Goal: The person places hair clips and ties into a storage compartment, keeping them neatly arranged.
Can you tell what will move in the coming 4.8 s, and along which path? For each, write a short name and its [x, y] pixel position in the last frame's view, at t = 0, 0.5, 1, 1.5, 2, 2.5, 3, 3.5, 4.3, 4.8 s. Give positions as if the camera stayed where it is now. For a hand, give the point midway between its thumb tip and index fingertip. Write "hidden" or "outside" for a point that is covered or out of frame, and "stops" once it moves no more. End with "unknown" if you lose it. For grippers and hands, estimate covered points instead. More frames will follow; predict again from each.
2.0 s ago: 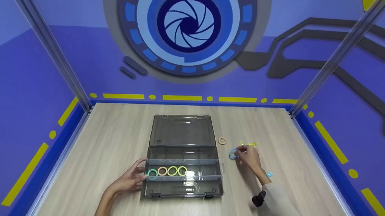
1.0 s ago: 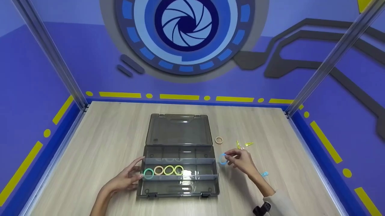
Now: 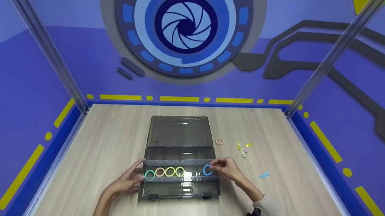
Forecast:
blue hair tie: [208, 170] [203, 169] [195, 172] [189, 171] stops
peach hair tie: [219, 142] [219, 142] [219, 142] [219, 142] [219, 142] [219, 142] [219, 142] [220, 141] [221, 145] [223, 149]
right hand: [212, 168] [207, 168] [199, 171] [195, 170] [195, 170] [208, 155] [224, 137] [224, 136] [225, 146] [228, 151]

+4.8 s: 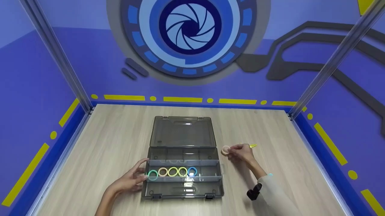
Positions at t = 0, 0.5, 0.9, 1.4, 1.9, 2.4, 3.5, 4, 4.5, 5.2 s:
peach hair tie: [226, 150] [226, 153] [219, 160] [217, 165] [213, 164] [205, 169] [202, 171] stops
right hand: [231, 152] [230, 153] [223, 160] [221, 164] [216, 164] [209, 169] [205, 170] [225, 160] [254, 159] [270, 178]

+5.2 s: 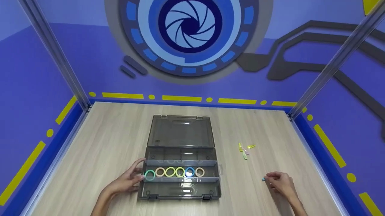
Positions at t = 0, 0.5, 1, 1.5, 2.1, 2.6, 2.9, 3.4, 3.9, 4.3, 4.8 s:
blue hair clip: [265, 179] [263, 177] [265, 174] [265, 175] [264, 175] [245, 171] [226, 166] [199, 157] [180, 154] [168, 155] [161, 155]
right hand: [269, 179] [265, 176] [266, 176] [266, 177] [266, 176] [248, 172] [229, 166] [202, 159] [182, 155] [172, 155] [166, 156]

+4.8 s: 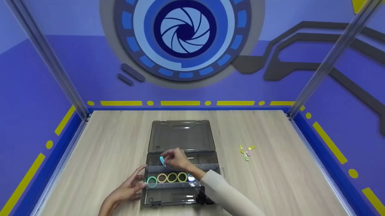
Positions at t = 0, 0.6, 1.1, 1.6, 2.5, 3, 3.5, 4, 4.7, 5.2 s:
blue hair clip: [162, 161] [157, 165] stops
yellow hair clip: [252, 148] [252, 148] [252, 148] [252, 148] [252, 148] [252, 148] [252, 148] [251, 148] [251, 150] [244, 143]
right hand: [167, 161] [162, 164] [160, 165] [163, 165] [198, 143] [227, 143] [249, 147] [255, 148] [254, 152] [247, 146]

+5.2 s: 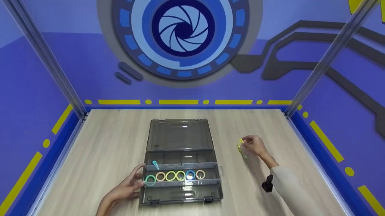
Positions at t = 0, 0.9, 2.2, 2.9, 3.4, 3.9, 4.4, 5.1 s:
yellow hair clip: [242, 142] [198, 150] [170, 157] [167, 162] stops
right hand: [245, 144] [201, 153] [174, 160] [172, 163] [172, 162] [182, 155] [223, 141] [243, 153]

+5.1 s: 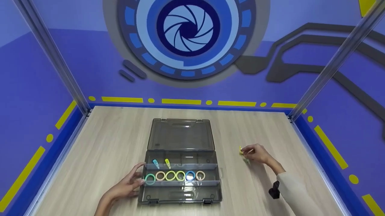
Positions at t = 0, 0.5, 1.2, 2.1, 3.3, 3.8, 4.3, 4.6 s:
light green hair clip: [247, 160] [247, 160] [246, 160] [248, 161] [194, 152] [182, 156] [179, 160] [180, 162]
right hand: [245, 155] [246, 161] [248, 162] [249, 163] [197, 154] [185, 156] [183, 161] [185, 162]

